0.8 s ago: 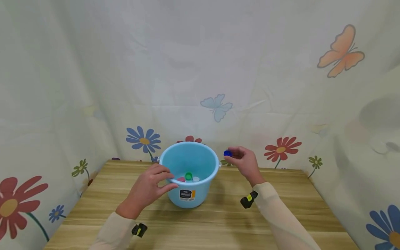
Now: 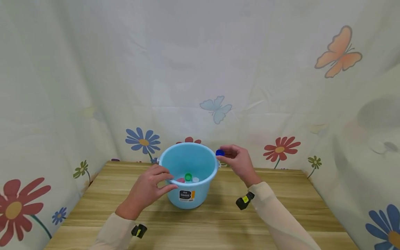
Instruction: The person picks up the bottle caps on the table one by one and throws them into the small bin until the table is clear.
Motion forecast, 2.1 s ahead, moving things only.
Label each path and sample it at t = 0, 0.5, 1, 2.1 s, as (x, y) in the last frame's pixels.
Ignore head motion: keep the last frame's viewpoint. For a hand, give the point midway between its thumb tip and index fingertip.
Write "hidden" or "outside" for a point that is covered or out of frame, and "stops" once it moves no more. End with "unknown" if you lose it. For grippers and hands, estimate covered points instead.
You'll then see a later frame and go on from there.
blue bottle cap: (219, 153) (215, 153) (212, 154) (207, 155)
right hand: (214, 152) (210, 152) (206, 153) (202, 153)

